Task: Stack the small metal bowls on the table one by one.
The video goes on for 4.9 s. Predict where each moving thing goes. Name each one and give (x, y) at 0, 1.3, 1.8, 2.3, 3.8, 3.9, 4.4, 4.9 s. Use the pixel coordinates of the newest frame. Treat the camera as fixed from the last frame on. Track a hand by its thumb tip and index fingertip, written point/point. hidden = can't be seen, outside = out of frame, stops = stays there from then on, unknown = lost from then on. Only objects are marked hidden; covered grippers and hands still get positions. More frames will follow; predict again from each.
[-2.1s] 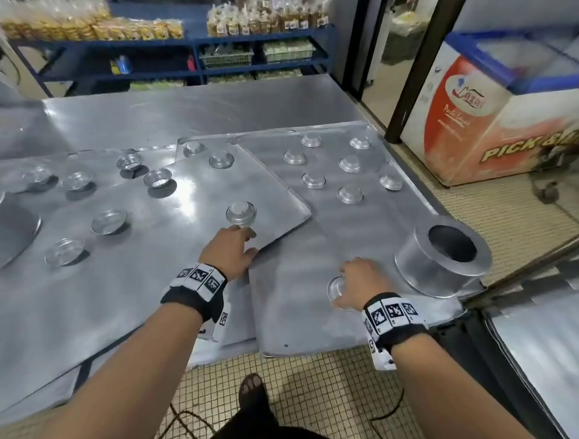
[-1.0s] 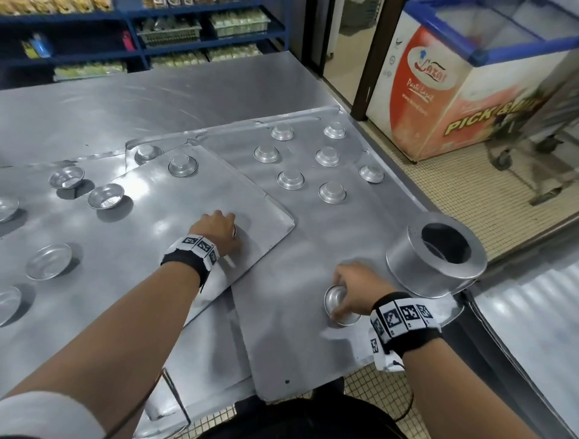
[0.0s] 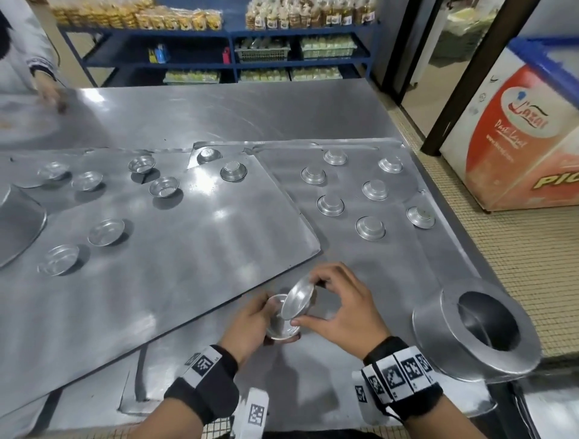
small metal bowl: (298, 298) (284, 288) (283, 289) (289, 303) hidden hidden hidden hidden
small metal bowl: (370, 227) (363, 225) (356, 231) (300, 276) (323, 245) (324, 245) (322, 252) (314, 267)
small metal bowl: (420, 217) (420, 217) (420, 217) (420, 217) (413, 210) (413, 212) (397, 204) (340, 234)
left hand: (276, 297)/(289, 302) (278, 287)/(283, 278) (278, 288)/(283, 277) (289, 257)/(301, 274) (324, 248)/(322, 238) (326, 247)/(323, 238) (324, 255)/(322, 245) (311, 231)/(321, 249)
right hand: (292, 323)/(311, 284) (353, 238)/(369, 222) (347, 241)/(370, 227) (294, 300)/(317, 264) (403, 213)/(428, 208) (402, 213)/(419, 215) (386, 212)/(411, 196) (325, 251)/(351, 221)

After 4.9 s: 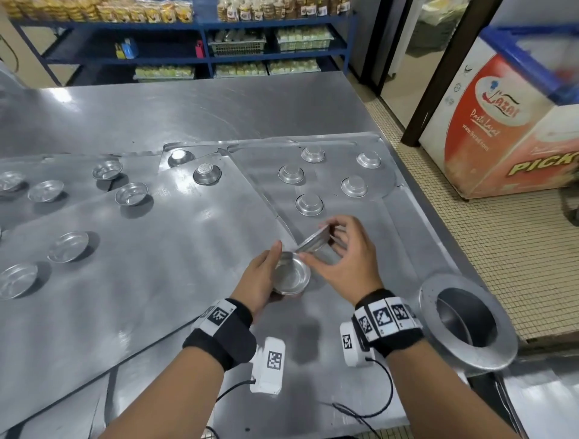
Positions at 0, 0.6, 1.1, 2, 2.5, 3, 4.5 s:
small metal bowl: (314, 240) (270, 274) (257, 266) (242, 259) (239, 267) hidden hidden
small metal bowl: (309, 205) (309, 205) (309, 205) (303, 195) (265, 235) (246, 264) (284, 235)
left hand: (285, 238)/(297, 255) (277, 270)/(279, 262) (260, 264)/(262, 258) (246, 264)/(247, 257) (243, 239)/(256, 251) (247, 267)/(252, 259) (282, 236)/(283, 229)
right hand: (300, 259)/(325, 225) (273, 298)/(291, 259) (292, 253)/(288, 227) (296, 206)/(311, 185) (258, 259)/(278, 219) (241, 290)/(253, 246) (343, 195)/(359, 181)

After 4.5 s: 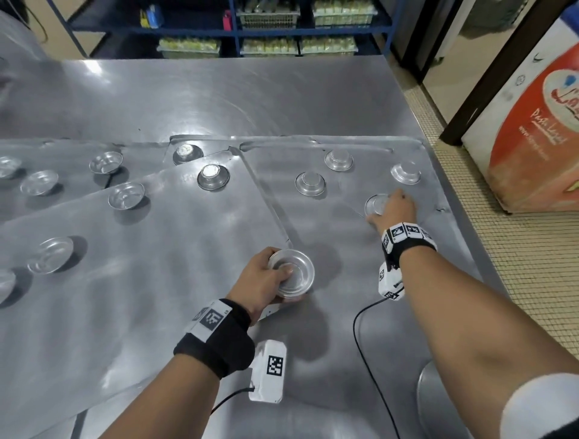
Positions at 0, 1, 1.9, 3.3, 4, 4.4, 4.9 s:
small metal bowl: (378, 206) (269, 292) (243, 287) (248, 295) hidden hidden hidden
small metal bowl: (310, 184) (310, 184) (310, 184) (275, 251) (261, 279) (262, 265) (259, 257)
left hand: (289, 272)/(291, 263) (276, 274)/(279, 278) (248, 287)/(246, 278) (247, 265)/(256, 276) (261, 279)/(262, 270) (262, 263)/(263, 258) (258, 254)/(259, 250)
right hand: (369, 216)/(391, 201) (255, 323)/(289, 280) (307, 213)/(310, 198) (263, 278)/(290, 236) (270, 304)/(271, 248) (320, 207)/(321, 191) (329, 170)/(337, 159)

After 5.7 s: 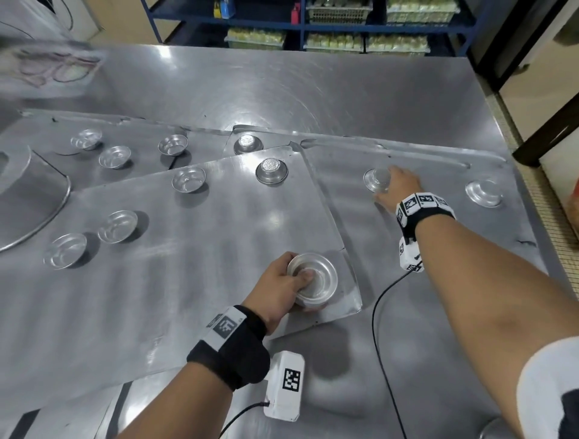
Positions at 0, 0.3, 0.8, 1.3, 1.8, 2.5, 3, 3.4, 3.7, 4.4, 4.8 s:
small metal bowl: (312, 278) (301, 278) (306, 280) (318, 289) hidden hidden hidden hidden hidden hidden hidden
small metal bowl: (377, 180) (371, 179) (371, 180) (361, 233) (342, 304) (357, 307) (382, 278) (395, 263) (393, 268) (360, 330) hidden
small metal bowl: (484, 193) (484, 193) (484, 193) (484, 193) (484, 193) (484, 193) (484, 193) (476, 189) (477, 190) (413, 236) (295, 358)
left hand: (310, 275)/(309, 269) (299, 275)/(300, 268) (303, 277)/(306, 270) (320, 267)/(322, 275) (348, 289)/(351, 284) (357, 305)/(355, 288) (376, 283)/(373, 267) (387, 272)/(383, 257) (384, 276)/(379, 260) (365, 301)/(357, 293) (278, 310)/(314, 327)
right hand: (375, 197)/(387, 177) (365, 186)/(380, 181) (361, 197)/(377, 169) (341, 245)/(375, 212) (332, 327)/(365, 288) (401, 276)/(396, 259) (462, 221)/(465, 211) (464, 197)/(492, 187) (468, 197)/(501, 185) (387, 244)/(428, 218) (285, 377)/(326, 338)

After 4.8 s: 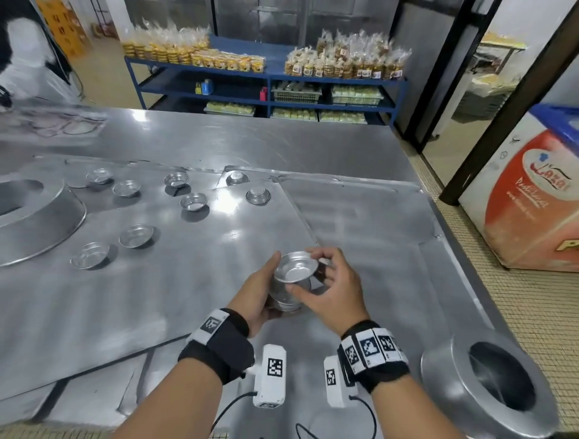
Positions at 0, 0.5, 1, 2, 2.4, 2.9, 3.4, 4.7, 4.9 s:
small metal bowl: (296, 267) (228, 319) (195, 351) (205, 372) (192, 363) stops
small metal bowl: (90, 255) (90, 255) (90, 255) (90, 255) (90, 255) (135, 254) (141, 261) hidden hidden
small metal bowl: (137, 236) (137, 236) (137, 236) (137, 236) (137, 236) (137, 236) (133, 236) (65, 300) (41, 309)
left hand: (281, 253)/(303, 269) (234, 319)/(239, 306) (197, 353)/(209, 336) (192, 376)/(205, 360) (154, 330)/(161, 332) (93, 262)/(89, 245) (98, 268)/(90, 244) (61, 311)/(72, 290) (33, 322)/(42, 293)
right hand: (289, 290)/(312, 260) (242, 333)/(249, 299) (211, 345)/(209, 337) (217, 370)/(227, 366) (186, 319)/(194, 320) (104, 253)/(128, 245) (122, 250)/(142, 221) (27, 330)/(57, 274) (30, 341)/(41, 278)

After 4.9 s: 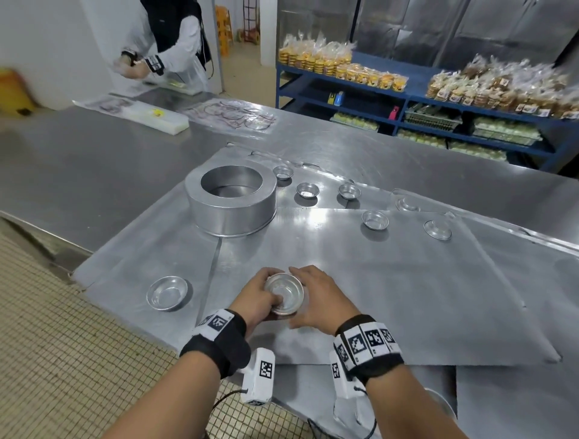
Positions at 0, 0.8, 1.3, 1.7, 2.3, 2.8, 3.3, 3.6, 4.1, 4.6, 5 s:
small metal bowl: (283, 293) (128, 295) (147, 292) hidden hidden hidden hidden hidden hidden hidden hidden
small metal bowl: (167, 292) (167, 295) (187, 266) (215, 279) (285, 283) (313, 282) (322, 252) (320, 248) (316, 250) hidden hidden
small metal bowl: (375, 220) (375, 220) (375, 220) (375, 220) (375, 220) (375, 220) (371, 219) (372, 220) (340, 228) (322, 248) (328, 253)
left hand: (277, 303)/(284, 279) (117, 307)/(127, 279) (137, 294)/(146, 279) (215, 273)/(211, 269) (285, 291)/(288, 275) (312, 286)/(319, 270) (317, 251)/(326, 238) (317, 247)/(326, 233) (321, 223)/(320, 235) (323, 250)/(325, 240) (330, 254)/(332, 243)
right hand: (286, 323)/(290, 267) (150, 322)/(161, 284) (169, 285)/(185, 244) (196, 302)/(212, 254) (276, 310)/(287, 259) (338, 282)/(345, 253) (361, 226)/(375, 214) (360, 225)/(381, 216) (326, 237)/(342, 214) (312, 258)/(324, 229) (371, 246)/(377, 229)

